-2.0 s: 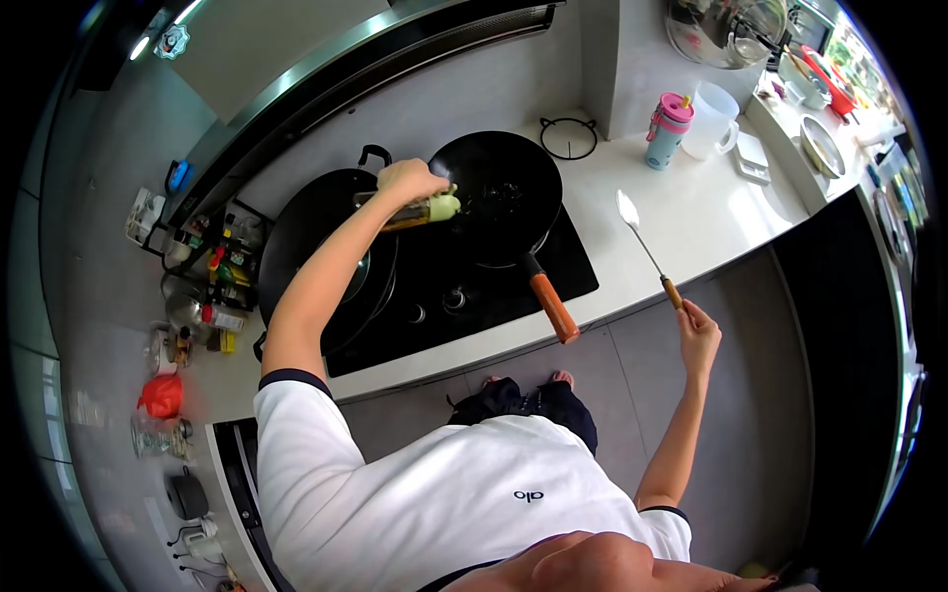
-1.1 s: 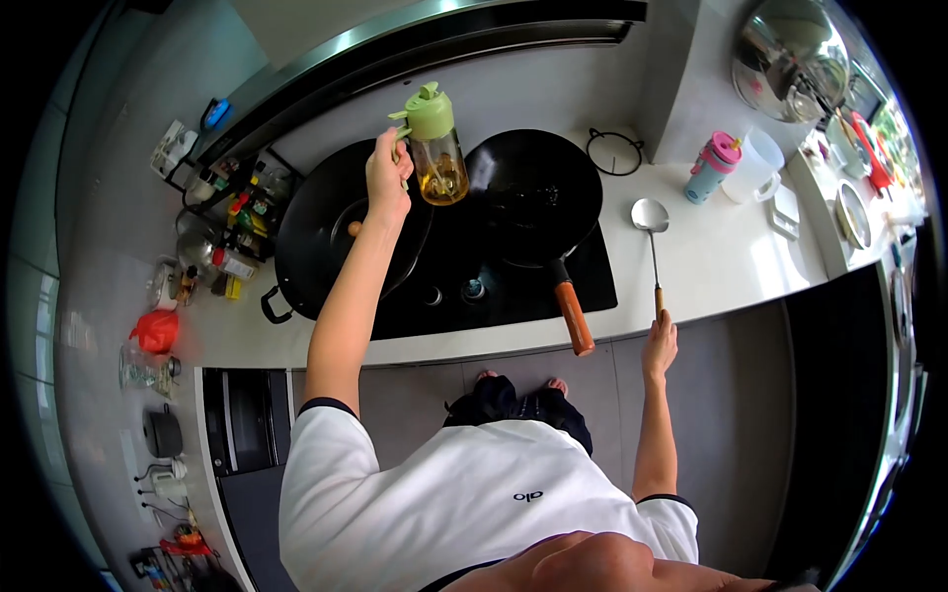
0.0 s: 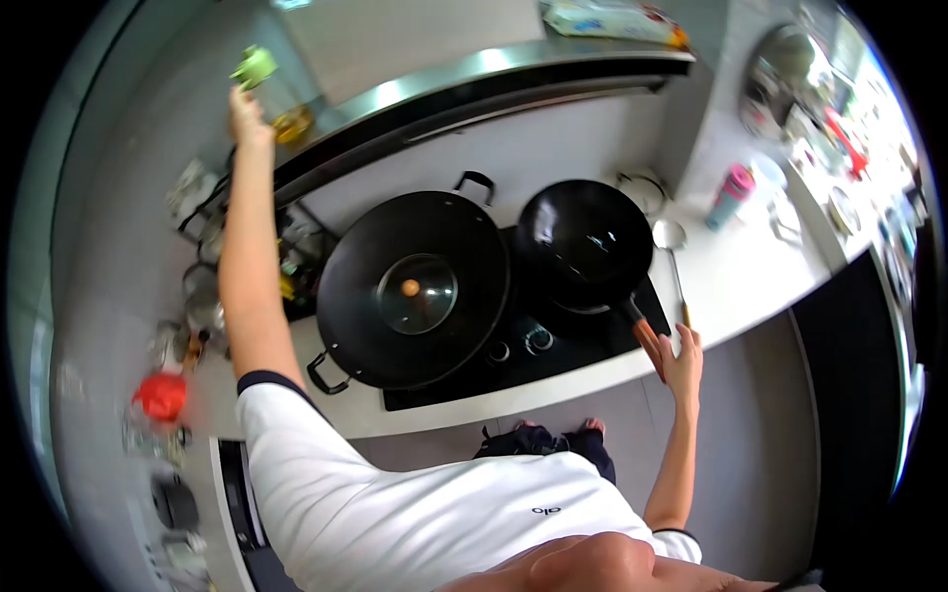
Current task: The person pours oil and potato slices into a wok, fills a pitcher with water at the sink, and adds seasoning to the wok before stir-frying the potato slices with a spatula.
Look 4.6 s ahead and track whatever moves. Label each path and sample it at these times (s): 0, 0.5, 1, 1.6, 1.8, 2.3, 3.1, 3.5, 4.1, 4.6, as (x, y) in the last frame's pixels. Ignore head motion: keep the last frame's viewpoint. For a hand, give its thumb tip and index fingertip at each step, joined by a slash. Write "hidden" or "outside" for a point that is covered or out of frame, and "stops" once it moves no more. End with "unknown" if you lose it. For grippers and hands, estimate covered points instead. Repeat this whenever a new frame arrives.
stainless steel bowl: (843, 210) (843, 210) (843, 210) (843, 210) (843, 210) (847, 211) (783, 253) (662, 200) (607, 200) (659, 169)
potato slices: hidden hidden (842, 217) (842, 217) (842, 217) (844, 217) (764, 263) (643, 212) (596, 239) (585, 254)
left hand: (237, 83)/(247, 92) (244, 92)/(254, 103) (734, 302)/(735, 291) (856, 296)/(848, 292) (857, 246)/(844, 246) (845, 229)/(844, 230) (787, 332)/(761, 330) (682, 351)/(665, 354) (679, 354)/(680, 361) (677, 353)/(673, 356)
right hand: (667, 338)/(681, 326) (661, 356)/(675, 345) (759, 383)/(764, 371) (850, 392)/(852, 386) (863, 378)/(864, 374) (875, 333)/(874, 330) (818, 252)/(801, 241) (702, 191)/(691, 170) (653, 194)/(639, 165) (709, 180)/(701, 164)

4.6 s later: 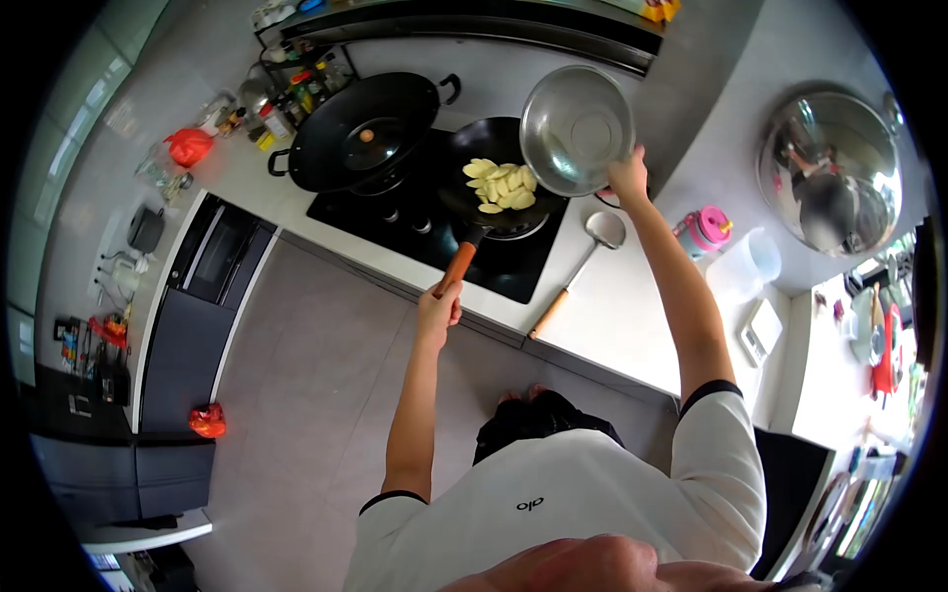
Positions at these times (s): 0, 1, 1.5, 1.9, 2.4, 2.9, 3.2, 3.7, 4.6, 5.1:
metal spatula with wooden handle: (576, 272) (585, 270) (609, 285) (599, 195) (513, 202) (505, 209) (502, 205) (523, 236) (547, 240) (578, 250)
stainless steel bowl: (578, 130) (709, 352) stops
potato slices: (501, 185) (501, 185) (501, 185) (501, 185) (490, 184) (485, 184) (490, 167) (501, 185) (508, 182) (508, 182)
left hand: (460, 284)/(461, 287) (552, 328)/(543, 320) (597, 353)/(592, 345) (429, 297)/(456, 302) (436, 280)/(452, 293) (434, 278)/(449, 290) (435, 280)/(454, 288) (431, 282)/(448, 298) (525, 321)/(535, 327) (758, 298)/(749, 307)
right hand: (617, 162)/(626, 147) (711, 392)/(708, 403) (594, 326)/(590, 326) (620, 260)/(622, 253) (541, 228)/(541, 231) (545, 217)/(559, 226) (527, 218)/(520, 228) (556, 270)/(543, 274) (572, 269)/(553, 282) (749, 360)/(751, 356)

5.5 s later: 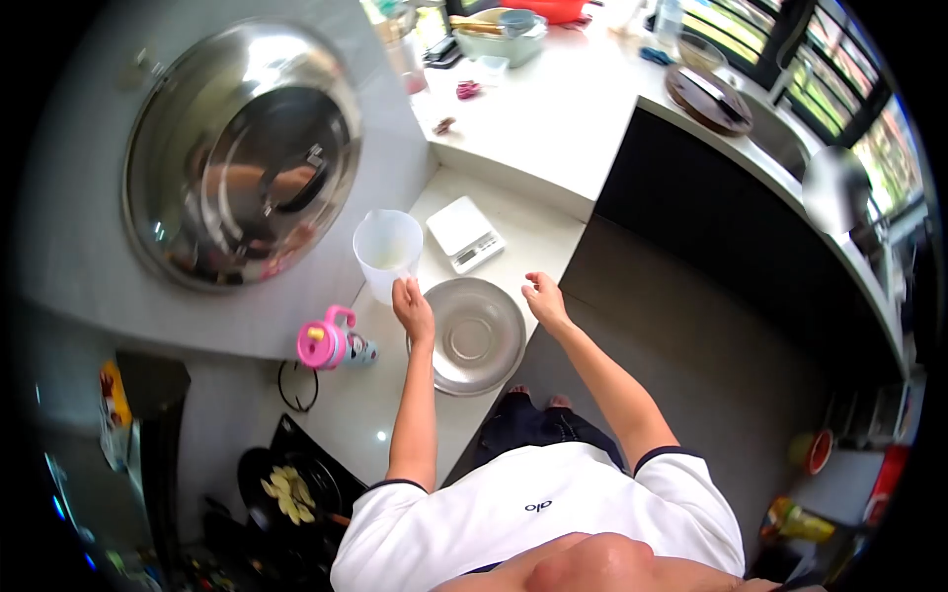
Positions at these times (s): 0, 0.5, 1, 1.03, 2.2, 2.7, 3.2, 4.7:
translucent plastic pitcher: (388, 255) (641, 176) (856, 241) (862, 243) (889, 257) stops
left hand: (410, 280)/(413, 291) (661, 224)/(659, 223) (859, 255)/(855, 262) (864, 255)/(860, 262) (896, 255)/(894, 260) stops
right hand: (525, 287)/(529, 276) (696, 241)/(696, 233) (853, 307)/(855, 304) (856, 309)/(858, 307) (891, 245)/(892, 234) (891, 251)/(890, 244) (889, 253)/(889, 245) unknown

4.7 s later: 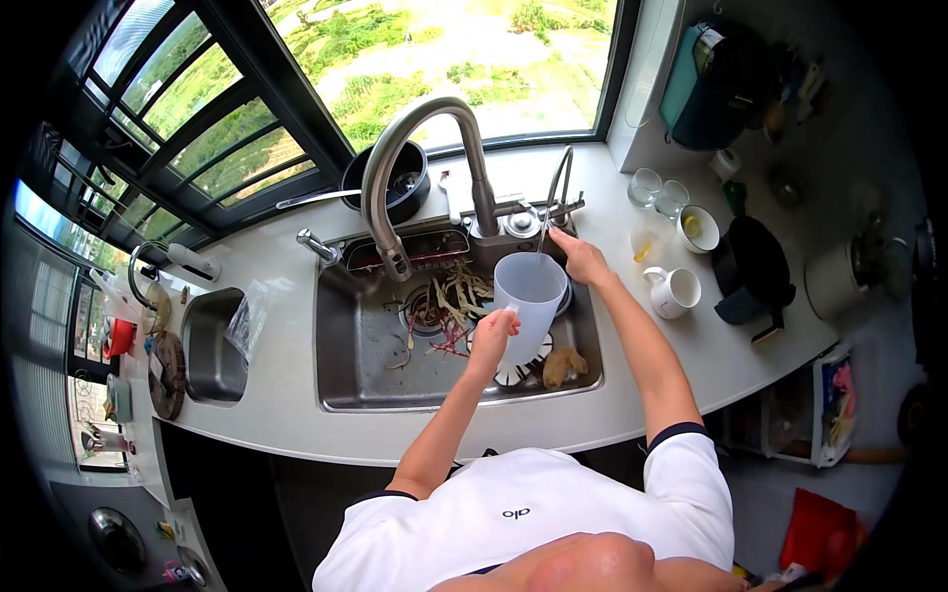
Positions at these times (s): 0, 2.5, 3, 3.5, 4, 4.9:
translucent plastic pitcher: (527, 303) (526, 316) (527, 315) (527, 308) (531, 301) outside
left hand: (509, 313)/(516, 327) (510, 319)/(518, 334) (512, 321)/(519, 335) (512, 317)/(520, 331) (513, 315)/(519, 328) (592, 573)/(562, 572)

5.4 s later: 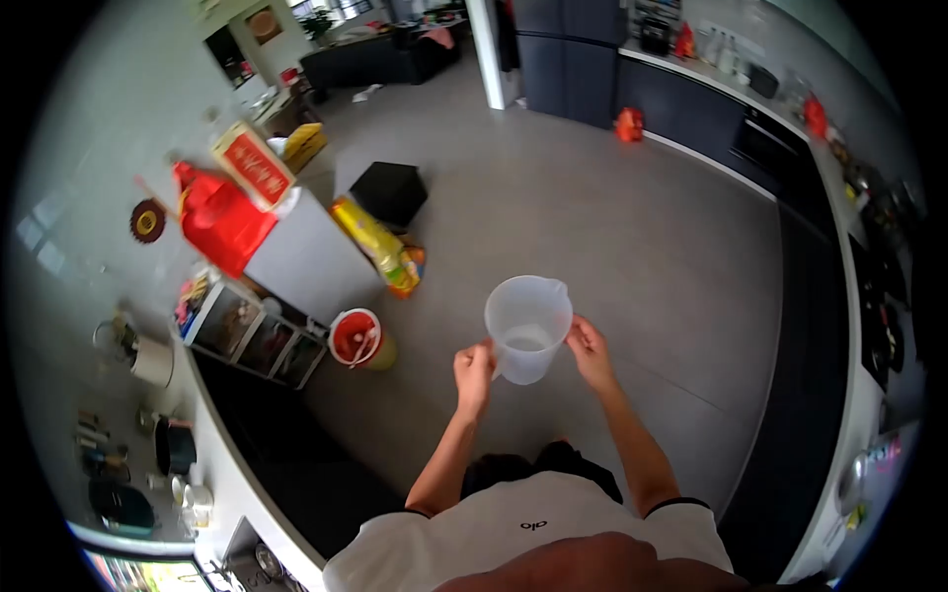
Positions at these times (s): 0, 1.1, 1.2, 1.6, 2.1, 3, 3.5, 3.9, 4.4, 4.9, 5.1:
translucent plastic pitcher: (527, 327) (867, 344) (875, 364) (889, 410) stops
left hand: (484, 342)/(486, 371) (874, 321)/(865, 324) (883, 342)/(875, 345) (893, 394)/(886, 401) (872, 350)/(869, 357) (890, 315)/(888, 320) stops
right hand: (568, 332)/(562, 319) (880, 366)/(880, 368) (891, 379)/(892, 381) (899, 353)/(905, 355) (898, 351)/(898, 355) (898, 348)/(900, 350) (894, 345)/(897, 346) (899, 344)/(901, 348) (895, 339)/(894, 343) stops

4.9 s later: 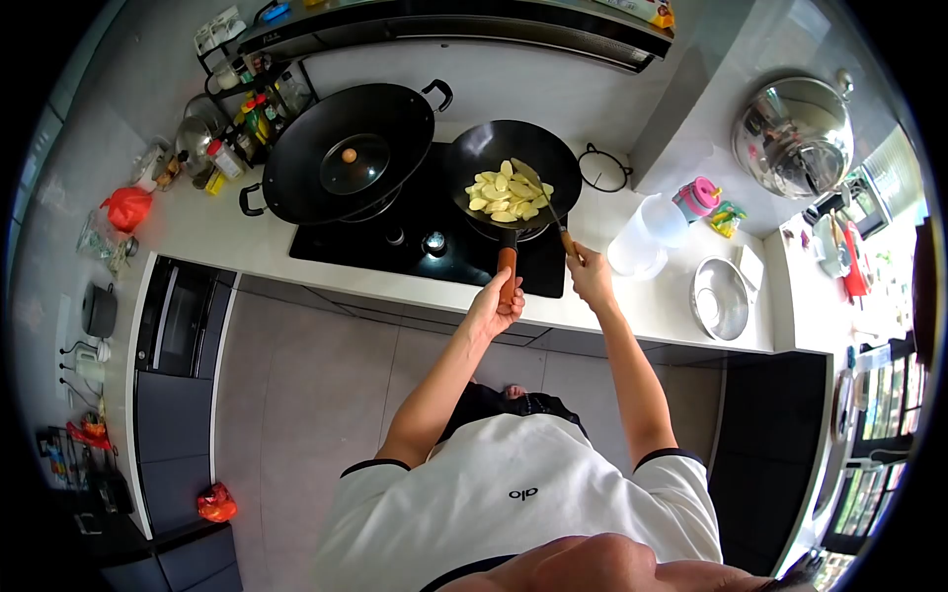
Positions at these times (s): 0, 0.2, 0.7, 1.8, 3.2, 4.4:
metal spatula with wooden handle: (551, 210) (535, 222) (534, 235) (538, 208) (529, 201) (541, 196)
right hand: (568, 262)/(567, 249) (565, 267)/(560, 256) (572, 277)/(568, 267) (568, 255)/(565, 244) (552, 244)/(551, 232) (568, 246)/(564, 233)

